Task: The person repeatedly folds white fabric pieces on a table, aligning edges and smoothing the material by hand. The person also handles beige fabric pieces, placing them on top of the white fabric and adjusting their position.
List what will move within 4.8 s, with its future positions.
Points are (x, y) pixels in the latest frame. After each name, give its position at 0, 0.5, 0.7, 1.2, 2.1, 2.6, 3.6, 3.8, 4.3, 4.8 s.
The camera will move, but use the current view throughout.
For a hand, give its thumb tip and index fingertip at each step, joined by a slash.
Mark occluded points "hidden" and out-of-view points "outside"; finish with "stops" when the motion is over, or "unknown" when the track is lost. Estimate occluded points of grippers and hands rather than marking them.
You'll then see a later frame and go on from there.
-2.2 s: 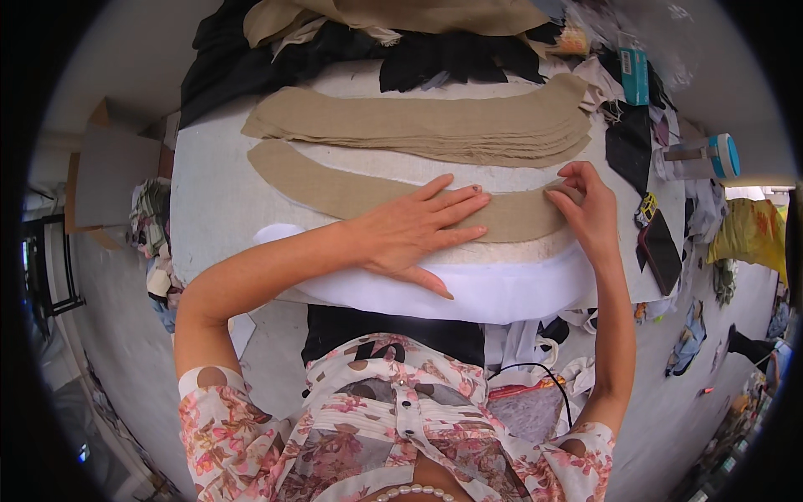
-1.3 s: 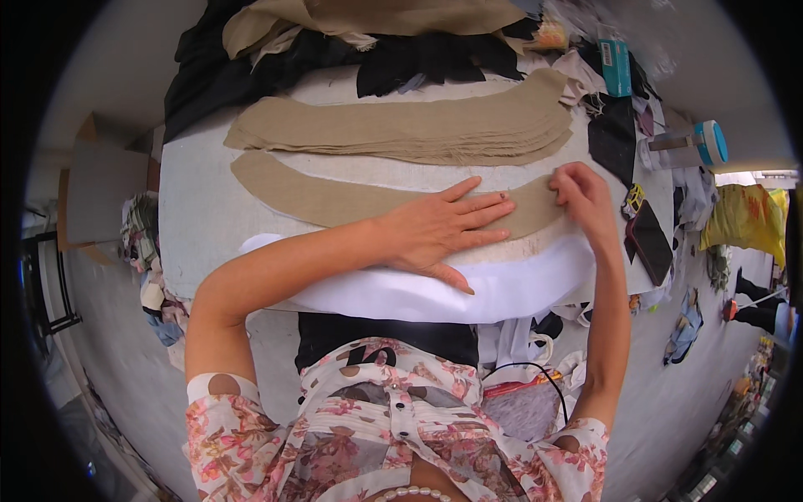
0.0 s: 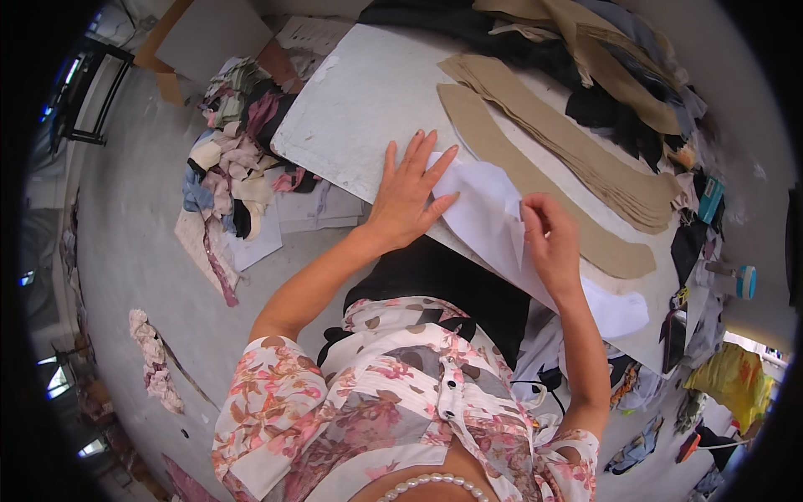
sheer white fabric strip: (504, 232) (518, 243) (520, 240) (501, 229) (575, 239) (516, 201) (514, 188) (518, 190) (520, 194) (544, 213)
left hand: (451, 199)/(452, 150) (479, 238)/(490, 176) (458, 185)/(453, 123) (481, 205)/(497, 213) (532, 143)/(527, 151) (444, 103)/(440, 104) (441, 97)/(430, 87) (449, 103)/(449, 83) (488, 206)/(512, 173) (514, 265)/(544, 210)
right hand: (521, 211)/(520, 207) (540, 215)/(537, 212) (540, 223)/(538, 219) (517, 244)/(519, 231) (636, 329)/(650, 292) (581, 271)/(591, 236) (583, 250)/(590, 220) (585, 249)/(592, 219) (586, 243)/(594, 215) (585, 240)/(594, 213)

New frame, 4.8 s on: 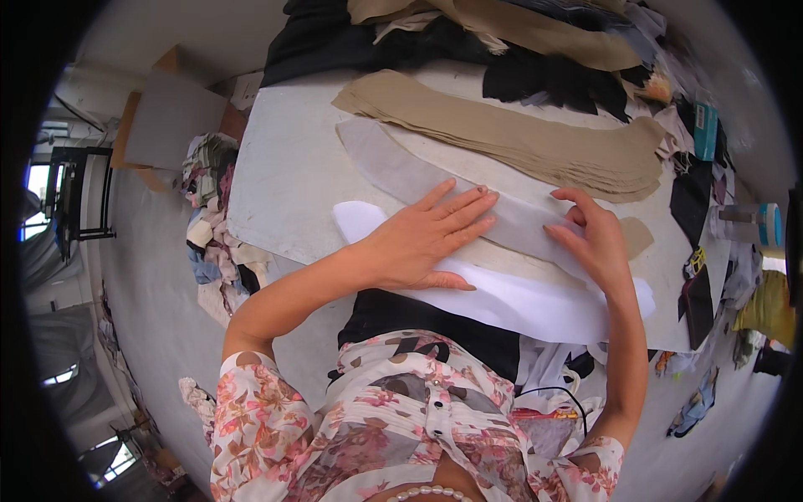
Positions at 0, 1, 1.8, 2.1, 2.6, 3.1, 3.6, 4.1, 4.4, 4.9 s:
sheer white fabric strip: (499, 216) (483, 205) (494, 212) (504, 213) (498, 210) (500, 211) (457, 200) stops
curved beige fabric strip: (508, 129) (508, 129) (508, 129) (508, 129) (508, 129) (508, 129) (508, 129) (529, 129) (527, 121) (574, 118)
left hand: (465, 289)/(489, 217) (489, 311)/(525, 239) unknown
right hand: (554, 234)/(558, 198) (608, 246)/(616, 209) (632, 245)/(643, 214) (633, 242)/(645, 213) (634, 240)/(649, 209) (647, 204)/(633, 219) (477, 113)/(478, 103) (405, 86)/(404, 81) (388, 97)/(388, 71) (676, 190)/(678, 161)

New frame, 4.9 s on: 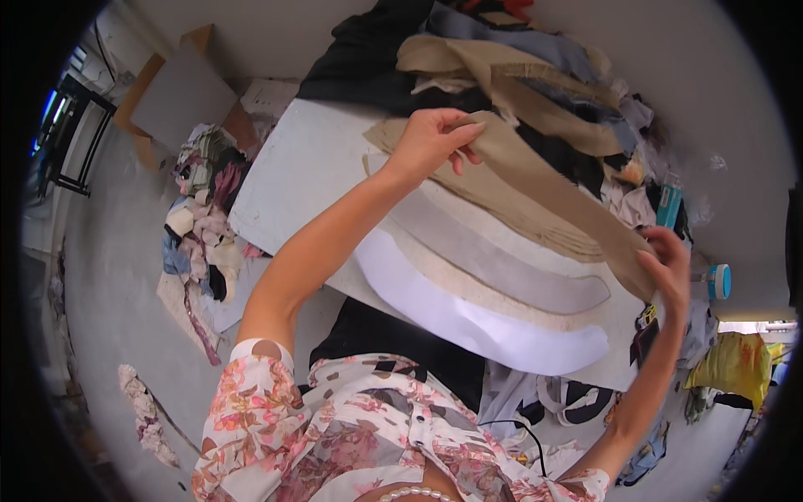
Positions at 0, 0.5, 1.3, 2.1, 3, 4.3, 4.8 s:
curved beige fabric strip: (558, 191) (453, 258) (454, 253) (454, 257) (434, 242) (465, 255) (467, 251)
left hand: (478, 126)/(478, 131) (377, 177)/(372, 179) (392, 194)/(400, 158) (431, 298)/(447, 233) (477, 334)/(515, 274) (501, 344)/(544, 302) (511, 345)/(552, 302)
right hand: (634, 255)/(639, 232) (525, 311)/(535, 289) (517, 291)/(526, 269) (523, 282)/(534, 260) (530, 274)/(543, 256) (599, 293)/(611, 282) (607, 270)/(604, 270)

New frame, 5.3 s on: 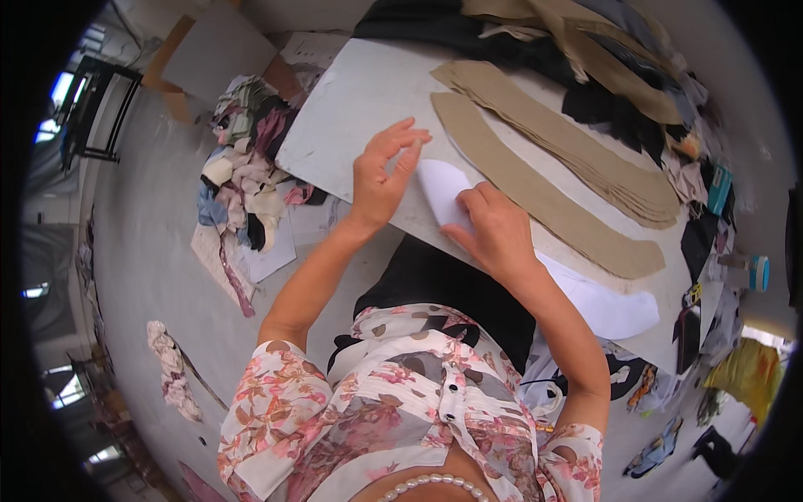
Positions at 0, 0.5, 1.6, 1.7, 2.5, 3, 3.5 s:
sheer white fabric strip: (508, 257) (498, 240) (599, 240) (571, 241) (516, 201) (519, 203) (523, 208)
left hand: (416, 147)/(423, 140) (452, 201)/(447, 155) (558, 164)/(555, 167) (522, 154)/(515, 160) (435, 104)/(427, 105) (460, 143)/(472, 108) (495, 219)/(511, 163)
right hand: (450, 222)/(468, 211) (482, 204)/(482, 198) (673, 327)/(692, 282) (648, 318)/(666, 275) (583, 237)/(591, 209) (583, 232)/(592, 204) (581, 229)/(592, 201)

